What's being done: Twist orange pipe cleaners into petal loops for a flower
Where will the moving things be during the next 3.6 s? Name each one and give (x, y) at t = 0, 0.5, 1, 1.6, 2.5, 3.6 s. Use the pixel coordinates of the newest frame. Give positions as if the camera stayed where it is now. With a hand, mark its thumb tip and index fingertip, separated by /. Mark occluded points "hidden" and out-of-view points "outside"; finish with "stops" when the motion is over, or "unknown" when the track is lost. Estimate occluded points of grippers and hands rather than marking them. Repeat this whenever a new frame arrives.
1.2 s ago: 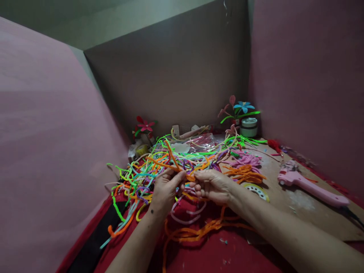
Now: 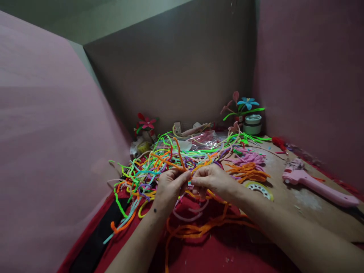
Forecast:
bunch of orange pipe cleaners: (191, 173) (192, 173) (191, 174) (191, 173) (194, 172) (190, 185)
left hand: (192, 172)/(189, 178) (193, 172)/(189, 176) (193, 172)/(188, 177) (193, 174)/(190, 177) (190, 173)/(189, 172) (190, 186)/(187, 192)
right hand: (190, 181)/(196, 187) (192, 180)/(196, 186) (191, 178)/(194, 185) (192, 177)/(194, 184) (196, 175)/(197, 177) (193, 186)/(198, 193)

